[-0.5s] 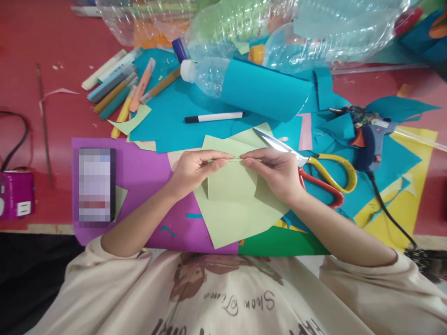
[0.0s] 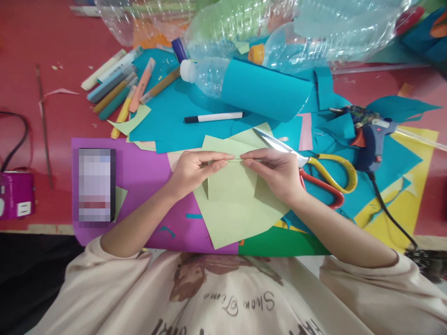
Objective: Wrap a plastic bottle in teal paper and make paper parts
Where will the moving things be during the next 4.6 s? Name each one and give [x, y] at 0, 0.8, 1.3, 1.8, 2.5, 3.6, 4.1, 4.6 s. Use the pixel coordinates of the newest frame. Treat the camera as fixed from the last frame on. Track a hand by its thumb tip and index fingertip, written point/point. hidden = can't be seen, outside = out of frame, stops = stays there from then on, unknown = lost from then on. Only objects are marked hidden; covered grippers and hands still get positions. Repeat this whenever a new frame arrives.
left hand: [230, 163]/[235, 158] [233, 168]/[235, 166] [224, 158]/[225, 158] [217, 148]/[220, 149] [231, 167]/[235, 161] [231, 166]/[236, 162] [233, 167]/[234, 160] [233, 163]/[230, 164]
right hand: [241, 162]/[238, 160] [237, 166]/[233, 169] [245, 157]/[241, 160] [249, 150]/[244, 154] [242, 165]/[239, 164] [236, 165]/[236, 165] [238, 164]/[239, 167] [240, 163]/[242, 169]

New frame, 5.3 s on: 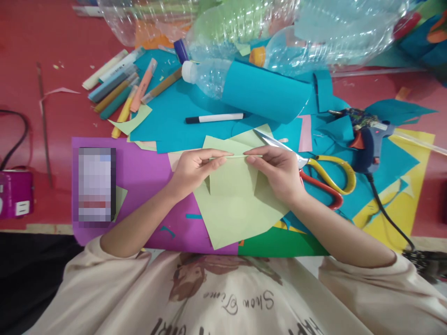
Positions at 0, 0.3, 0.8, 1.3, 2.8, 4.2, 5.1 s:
left hand: [228, 159]/[232, 156] [231, 158]/[234, 157] [231, 162]/[233, 157] [225, 156]/[229, 157] [229, 165]/[232, 166] [231, 170]/[236, 170] [230, 168]/[234, 167]
right hand: [244, 157]/[244, 158] [246, 155]/[246, 159] [242, 160]/[242, 163] [242, 160]/[242, 162] [245, 166]/[239, 166] [241, 169]/[239, 169] [238, 167]/[235, 170]

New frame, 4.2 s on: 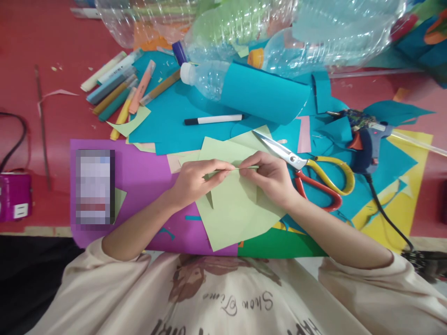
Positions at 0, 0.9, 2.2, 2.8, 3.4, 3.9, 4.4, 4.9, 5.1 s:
left hand: [230, 171]/[236, 172] [229, 170]/[233, 168] [229, 165]/[230, 164] [229, 160]/[226, 160] [232, 170]/[234, 163] [229, 164]/[231, 161] [230, 165]/[233, 162] stops
right hand: [241, 170]/[238, 171] [237, 169]/[234, 171] [240, 161]/[238, 168] [243, 160]/[241, 165] [238, 166]/[237, 170] [241, 163]/[238, 164] [244, 160]/[241, 166] [239, 167]/[236, 167] [240, 169]/[236, 166]

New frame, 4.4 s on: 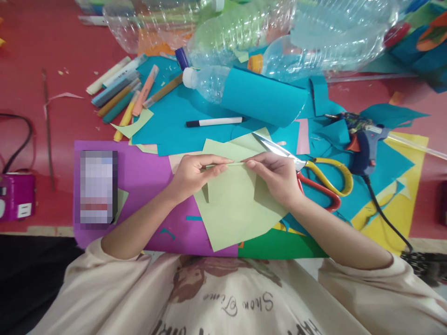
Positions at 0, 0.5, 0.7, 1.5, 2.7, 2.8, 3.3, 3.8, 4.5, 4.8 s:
small light green paper piece: [231, 181] [230, 184] [230, 185] [230, 180] [231, 181] [231, 181] [234, 185] [232, 181] [236, 170] [240, 165]
left hand: [230, 166]/[233, 163] [231, 169]/[236, 164] [230, 168]/[235, 164] [229, 170]/[237, 168] [231, 170]/[235, 171] [231, 170]/[236, 171] [232, 169]/[234, 170] [230, 169]/[235, 168] [234, 152]/[237, 154] [235, 147]/[240, 149]
right hand: [244, 161]/[242, 167] [240, 168]/[237, 168] [241, 169]/[236, 167] [236, 170]/[235, 165] [239, 171]/[236, 172] [236, 172]/[236, 166] [237, 169]/[236, 172] [237, 170]/[235, 168] [246, 158]/[243, 155] [244, 147]/[244, 149]

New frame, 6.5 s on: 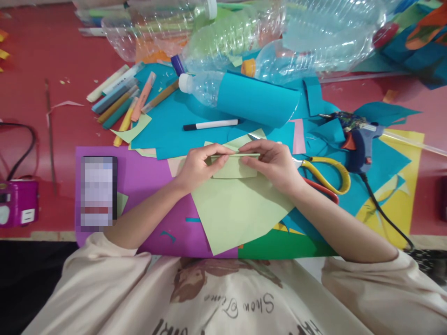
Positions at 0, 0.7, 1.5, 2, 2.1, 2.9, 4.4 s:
small light green paper piece: [235, 166] [236, 167] [238, 168] [243, 162] [245, 159] [243, 166] [240, 165]
left hand: [230, 156]/[235, 156] [232, 158]/[235, 156] [230, 163]/[235, 169] [234, 167]/[238, 163] [235, 169]/[238, 165] [241, 198]/[243, 137] [244, 195]/[244, 139]
right hand: [238, 159]/[238, 153] [239, 159]/[240, 158] [240, 159]/[243, 147] [238, 156]/[243, 148] [239, 155]/[240, 160] [236, 159]/[242, 175] [229, 166]/[234, 180]

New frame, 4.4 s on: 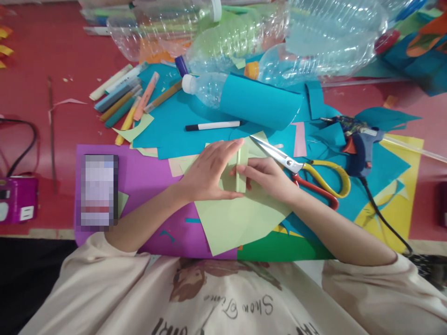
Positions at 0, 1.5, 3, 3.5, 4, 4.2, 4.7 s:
small light green paper piece: [242, 167] [235, 165] [229, 159] stops
dark blue hot glue gun: [361, 144] [361, 144] [349, 139] [296, 152] [296, 153] [296, 153] [291, 158]
left hand: [244, 196]/[246, 141] [238, 165]/[229, 163] [231, 157]/[222, 158] [232, 162]/[223, 162] stops
right hand: [231, 167]/[235, 181] [239, 172]/[246, 177] [315, 156]/[312, 157] [270, 162]/[272, 170] [269, 163]/[274, 171] [268, 163]/[272, 171] [266, 169]/[275, 175]

